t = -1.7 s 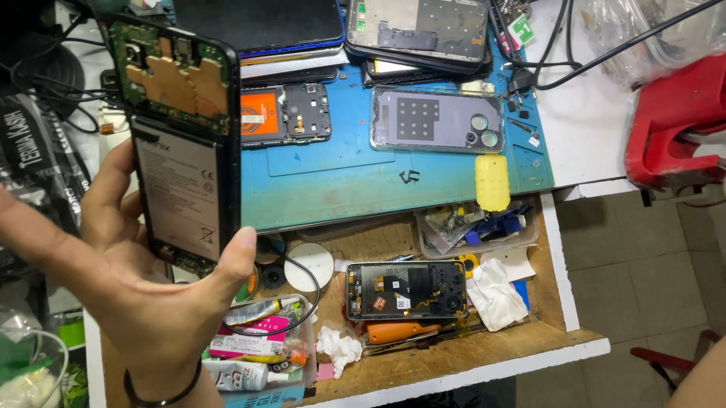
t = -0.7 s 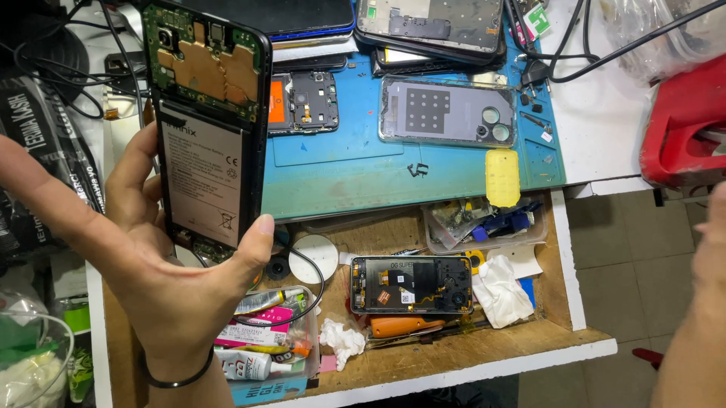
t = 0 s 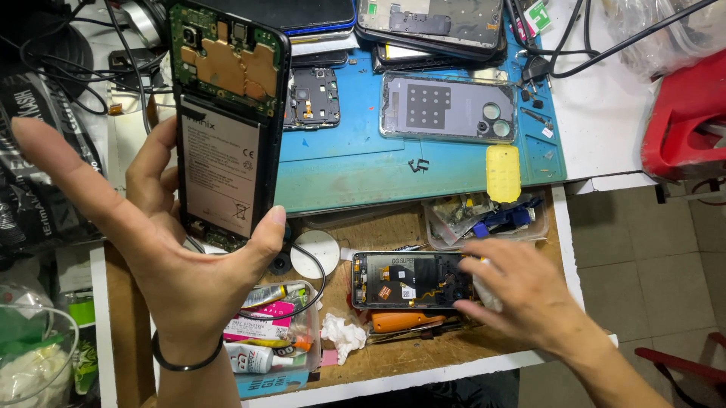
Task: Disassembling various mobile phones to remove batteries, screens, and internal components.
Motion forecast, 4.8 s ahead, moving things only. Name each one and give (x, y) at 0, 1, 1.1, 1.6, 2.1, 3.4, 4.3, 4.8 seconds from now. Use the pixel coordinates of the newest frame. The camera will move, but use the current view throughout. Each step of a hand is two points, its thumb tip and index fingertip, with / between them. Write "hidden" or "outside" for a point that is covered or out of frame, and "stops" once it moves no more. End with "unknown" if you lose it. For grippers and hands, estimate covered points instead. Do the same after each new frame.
opened black phone with green circuit board: (227, 128) (237, 133) (235, 133) (233, 134) (237, 132) (232, 133) (307, 151) (396, 188)
Infinix battery with gray label: (220, 170) (229, 167) (227, 167) (225, 165) (229, 166) (224, 166) (292, 185) (391, 202)
phone screen assembly with orange flex cables: (412, 281) (414, 285) (414, 285) (419, 280) (416, 289) (607, 115) (612, 126) (612, 126)
left hand: (285, 199)/(45, 140) (280, 202)/(64, 127) (278, 203)/(62, 128) (277, 200)/(67, 128) (281, 199)/(74, 129) (278, 200)/(61, 132) (335, 217)/(182, 146) (395, 242)/(299, 144)
right hand: (456, 308)/(461, 262) (415, 322)/(403, 279) (414, 320)/(403, 280) (417, 289)/(404, 273) (404, 312)/(403, 286) (567, 107)/(603, 92) (472, 199)/(416, 167) (424, 190)/(376, 183)

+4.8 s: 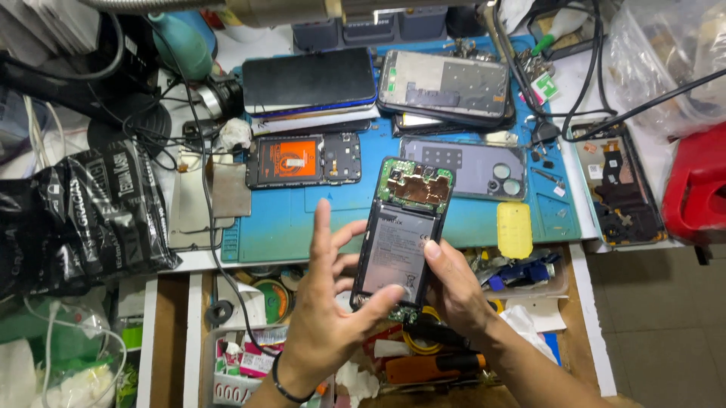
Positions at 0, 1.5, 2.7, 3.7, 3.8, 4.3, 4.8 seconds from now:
opened black phone with green circuit board: (402, 240) (427, 265) (427, 283) (426, 287) (426, 289) (432, 286) (437, 287)
Infinix battery with gray label: (397, 253) (423, 280) (425, 297) stops
left hand: (397, 291)/(318, 201) (391, 275)/(401, 262) (334, 325)/(342, 339) (442, 356)/(417, 346) (444, 360)/(412, 355) (435, 349)/(409, 355) (427, 348)/(410, 321)
right hand: (427, 242)/(387, 234) (432, 261)/(390, 238) (496, 255)/(390, 266) (485, 263)/(392, 273) (478, 265)/(391, 274) (479, 281)/(400, 267) (472, 306)/(412, 262)

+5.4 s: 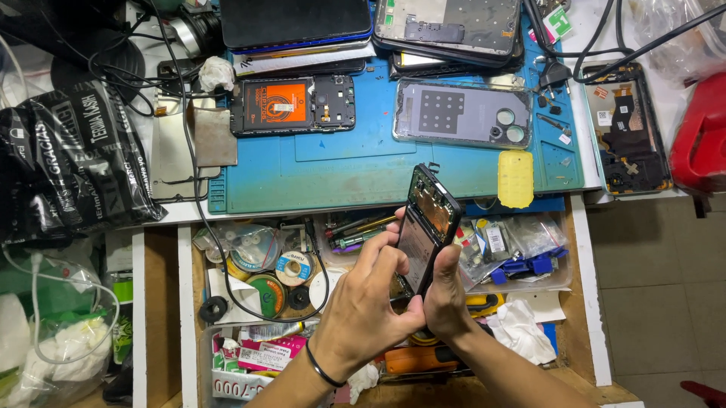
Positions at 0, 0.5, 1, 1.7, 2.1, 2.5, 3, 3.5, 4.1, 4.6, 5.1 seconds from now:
opened black phone with green circuit board: (425, 236) (430, 229) (522, 207) (507, 212) (508, 215) (516, 214) (506, 219) (511, 226) (519, 229) (452, 239) (434, 247)
Infinix battery with gray label: (416, 246) (421, 241) (502, 222) (496, 224) (494, 227) (501, 225) (494, 233) (498, 239) (508, 246) (435, 260) (410, 266)
black-handled pry knife: hidden hidden (428, 322) (414, 300) (407, 285) (414, 283) (406, 294) (406, 300) (326, 208) (319, 191) (319, 191)
left hand: (417, 300)/(401, 273) (420, 299)/(400, 268) (440, 342)/(435, 326) (397, 306)/(412, 280) (404, 297)/(419, 274) (425, 299)/(417, 254) (418, 304)/(406, 298) (423, 312)/(414, 301) (326, 215)/(322, 194) (409, 263)/(410, 224) (404, 266)/(395, 257)
right hand: (454, 255)/(401, 215) (469, 236)/(402, 210) (589, 210)/(491, 174) (579, 200)/(481, 171) (574, 211)/(476, 177) (585, 215)/(491, 176) (572, 217)/(476, 181) (546, 223)/(478, 195) (546, 234)/(488, 196) (458, 251)/(411, 209) (457, 269)/(446, 177)

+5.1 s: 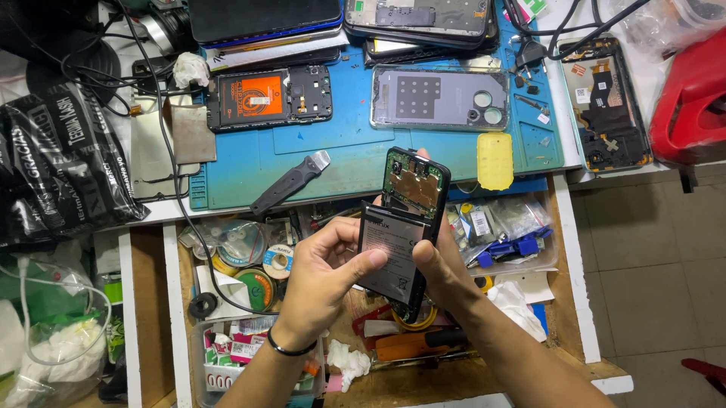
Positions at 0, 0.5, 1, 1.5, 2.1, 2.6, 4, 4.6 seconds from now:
opened black phone with green circuit board: (408, 232) (389, 243) (386, 240) (384, 242) (392, 234) (400, 232) (405, 246) (430, 231)
Infinix battery with gray label: (389, 254) (371, 270) (365, 272) (360, 273) (358, 274) (358, 279) (354, 282) (252, 223)
left hand: (383, 253)/(375, 246) (389, 279)/(385, 260) (385, 277)/(383, 255) (382, 276)/(384, 252) (381, 276)/(387, 254) (379, 281)/(352, 288) (373, 288)/(364, 270) (257, 223)/(267, 213)
right hand: (425, 251)/(422, 163) (400, 269)/(397, 164) (392, 270)/(403, 163) (388, 269)/(401, 163) (374, 267)/(425, 155) (373, 272)/(437, 156) (426, 267)/(413, 153) (479, 236)/(430, 146)

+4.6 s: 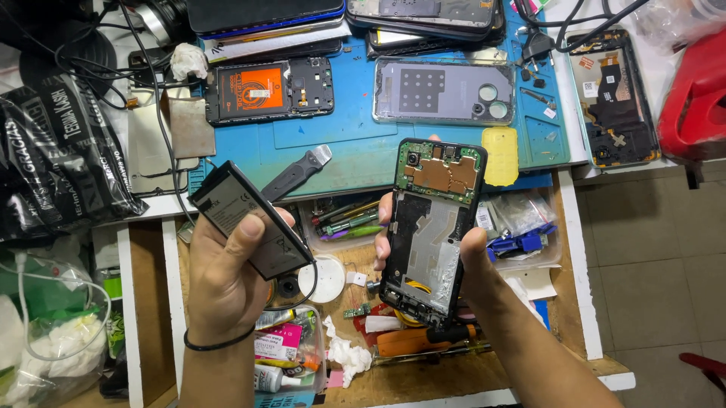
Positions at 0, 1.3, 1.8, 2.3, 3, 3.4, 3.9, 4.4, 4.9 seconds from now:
opened black phone with green circuit board: (432, 230) (426, 211) (425, 205) (399, 196) (349, 193) (334, 176) (337, 171) stops
Infinix battery with gray label: (251, 221) (264, 213) (284, 205) (234, 196) (154, 203) (160, 203) (180, 203) (336, 243) (332, 253)
black-handled pry knife: (294, 176) (299, 174) (287, 180) (239, 178) stops
left hand: (256, 221)/(266, 211) (282, 203)/(273, 194) (295, 197)/(285, 200) (244, 180)/(248, 180) (147, 194)/(163, 181) (159, 193)/(166, 182) (181, 196)/(192, 191) (337, 236)/(354, 232) (354, 259)/(358, 250)
right hand: (483, 236)/(433, 142) (444, 192)/(421, 207) (444, 189)/(417, 189) (429, 206)/(390, 208) (364, 214)/(381, 240) (349, 193)/(362, 207) (352, 188)/(349, 209) (368, 265)/(371, 286) (373, 277)/(397, 293)

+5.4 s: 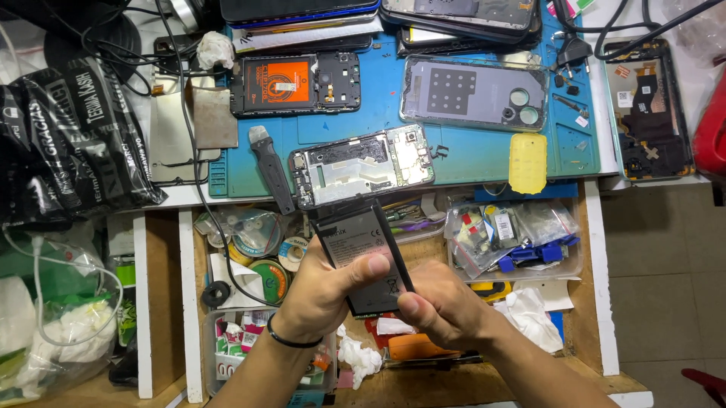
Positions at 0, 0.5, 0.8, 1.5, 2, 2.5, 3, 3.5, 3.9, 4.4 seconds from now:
Infinix battery with gray label: (362, 256) (373, 228) (370, 224) (373, 233) (366, 228) (365, 219) (378, 251) (420, 217) (424, 217) (429, 209)
left hand: (384, 258)/(385, 237) (383, 238)/(389, 266) (368, 231)/(389, 223) (382, 239)/(386, 212) (371, 232)/(385, 220) (405, 261)/(401, 252) (394, 304)/(387, 279) (410, 245)/(425, 290) (411, 242)/(412, 290) (398, 244)/(414, 262)
right hand: (408, 300)/(419, 317) (413, 238)/(421, 264) (411, 236)/(401, 236) (412, 246)/(400, 257) (478, 238)/(398, 266) (413, 232)/(407, 272) (394, 248)/(418, 271) (439, 222)/(417, 226) (434, 220)/(420, 232) (450, 211)/(430, 237)

